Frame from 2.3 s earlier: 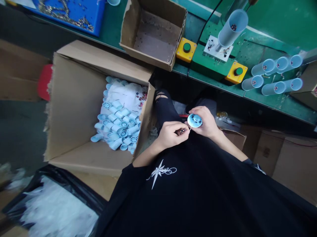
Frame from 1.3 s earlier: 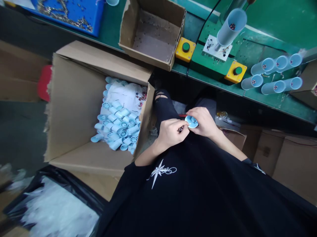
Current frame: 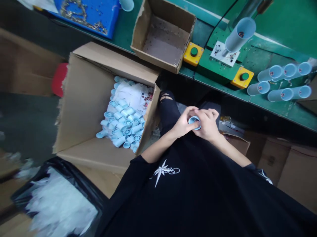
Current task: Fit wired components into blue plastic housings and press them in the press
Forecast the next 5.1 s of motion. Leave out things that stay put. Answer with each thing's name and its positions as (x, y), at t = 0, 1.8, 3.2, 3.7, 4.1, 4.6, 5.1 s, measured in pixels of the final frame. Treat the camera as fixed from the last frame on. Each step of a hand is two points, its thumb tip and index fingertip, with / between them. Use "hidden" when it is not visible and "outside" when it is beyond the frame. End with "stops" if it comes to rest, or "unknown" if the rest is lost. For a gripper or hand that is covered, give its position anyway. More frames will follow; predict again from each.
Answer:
light blue plastic housing: (194, 122) (268, 94) stops
light blue plastic housing: hidden hidden hidden (191, 123) (192, 132) (192, 132) (195, 136)
small wired component: hidden hidden (147, 106) (177, 115) (181, 116) (186, 116) (183, 128)
left hand: (202, 122)/(198, 110) (147, 107)/(144, 106) (149, 103)/(147, 105) (185, 126)/(182, 107) (189, 119)/(187, 105) (187, 117)/(187, 108) (183, 127)/(179, 132)
right hand: (192, 123)/(192, 111) (255, 104)/(269, 93) (254, 101)/(271, 92) (192, 108)/(182, 111) (182, 122)/(182, 120) (183, 124)/(185, 124) (188, 127)/(189, 126)

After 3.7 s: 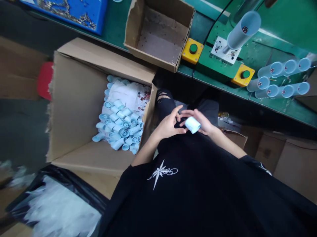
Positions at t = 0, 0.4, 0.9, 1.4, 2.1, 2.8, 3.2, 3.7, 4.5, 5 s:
light blue plastic housing: (193, 124) (194, 133) (194, 134) (197, 137) (196, 133) (198, 125) (199, 125) (198, 125) (196, 125) (194, 127)
small wired component: (177, 117) (182, 117) (187, 117) (184, 129) (179, 119) (184, 125) (186, 127) (185, 126) (188, 127) (189, 122)
left hand: (187, 129)/(182, 108) (191, 121)/(187, 106) (187, 119)/(187, 108) (184, 129)/(180, 133) (172, 120)/(176, 121) (187, 130)/(189, 122) (188, 129)/(191, 125) (187, 127)/(188, 124) (185, 129)/(188, 127) (187, 126)/(189, 124)
right hand: (194, 109)/(182, 112) (183, 124)/(182, 121) (184, 126)/(186, 125) (189, 129)/(190, 127) (194, 138)/(187, 125) (193, 130)/(191, 117) (192, 127)/(194, 119) (192, 127)/(193, 118) (192, 126)/(191, 118) (192, 126)/(189, 119)

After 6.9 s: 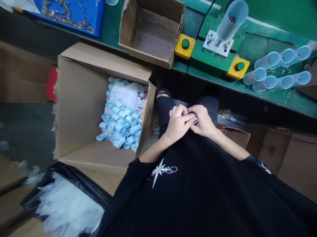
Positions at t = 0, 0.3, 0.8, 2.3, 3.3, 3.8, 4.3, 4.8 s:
light blue plastic housing: (193, 118) (194, 119) (191, 119) (202, 115) (241, 93) (261, 81) stops
left hand: (193, 115)/(194, 117) (194, 117)/(194, 119) (192, 118)/(194, 118) (192, 115)/(189, 106) (137, 109)/(137, 107) (117, 102)/(121, 102) (129, 116)/(128, 117) (178, 123)/(183, 107)
right hand: (188, 121)/(186, 111) (187, 122)/(187, 112) (186, 121)/(186, 112) (206, 123)/(197, 108) unknown

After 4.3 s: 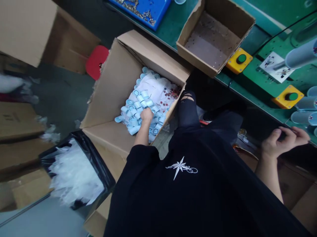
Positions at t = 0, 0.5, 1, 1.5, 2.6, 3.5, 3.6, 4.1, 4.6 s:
light blue plastic housing: hidden (214, 149) (214, 150) (222, 154) (236, 140) (233, 138) (233, 138) (227, 138) (227, 140)
small wired component: hidden hidden hidden (216, 132) (223, 139) (223, 140) (222, 140) (224, 139) hidden
left hand: (153, 110)/(151, 110) (213, 137)/(216, 120) (223, 134)/(224, 121) (209, 131)/(210, 132) (220, 143)/(228, 137) (221, 146)/(225, 140) (221, 144)/(225, 139) (227, 143)/(230, 139) (229, 138)/(227, 138)
right hand: (276, 124)/(275, 126) (212, 140)/(207, 129) (215, 141)/(212, 142) (224, 158)/(216, 146) (228, 141)/(239, 134) (225, 139)/(237, 132) (225, 140)/(236, 132) (221, 139)/(226, 131) (221, 139)/(223, 130)

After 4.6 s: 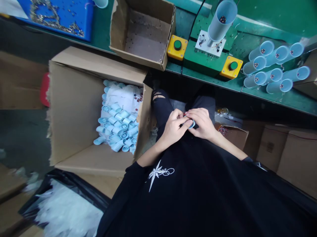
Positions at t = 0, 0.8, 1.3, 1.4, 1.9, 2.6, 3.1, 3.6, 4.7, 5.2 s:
light blue plastic housing: (191, 123) (186, 125) (189, 129) (190, 130) (192, 123) (195, 116) (227, 98) (255, 82) stops
light blue plastic housing: hidden hidden hidden hidden hidden hidden hidden hidden (190, 136) (195, 127)
small wired component: hidden hidden hidden hidden hidden hidden hidden hidden (198, 141) (183, 112)
left hand: (191, 121)/(192, 121) (192, 123)/(186, 112) (183, 115)/(184, 113) (180, 115)/(179, 110) (174, 112)/(171, 108) (173, 107)/(169, 102) (125, 112)/(127, 112) (132, 113)/(135, 113) (190, 134)/(193, 142) (179, 114)/(183, 113)
right hand: (187, 125)/(183, 116) (186, 127)/(180, 121) (187, 135)/(184, 128) (190, 137)/(187, 130) (192, 133)/(189, 114) (201, 109)/(190, 109) unknown

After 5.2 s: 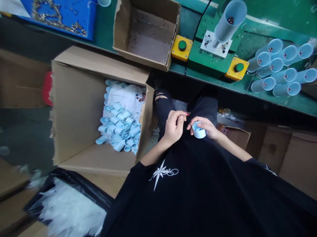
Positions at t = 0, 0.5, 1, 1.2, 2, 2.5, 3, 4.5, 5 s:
light blue plastic housing: (199, 130) (198, 133) (214, 130) (204, 129) (200, 119) (200, 118) (199, 118) (198, 128) (198, 128)
small wired component: (187, 115) (186, 118) (188, 123) (181, 119) (189, 129) (187, 127) (188, 128) (189, 131) (189, 132)
left hand: (183, 116)/(187, 115) (186, 117)/(188, 112) (185, 123)/(186, 125) (180, 119)/(180, 119) (191, 132)/(192, 129) (189, 129)/(192, 126) (189, 129)/(190, 128) (188, 132)/(187, 133) (187, 133)/(186, 134)
right hand: (196, 125)/(191, 124) (195, 133)/(187, 128) (217, 124)/(204, 127) (207, 124)/(198, 123) (193, 126)/(195, 111) (193, 125)/(195, 111) (192, 125)/(194, 111) (192, 138)/(189, 121) (191, 137)/(190, 121)

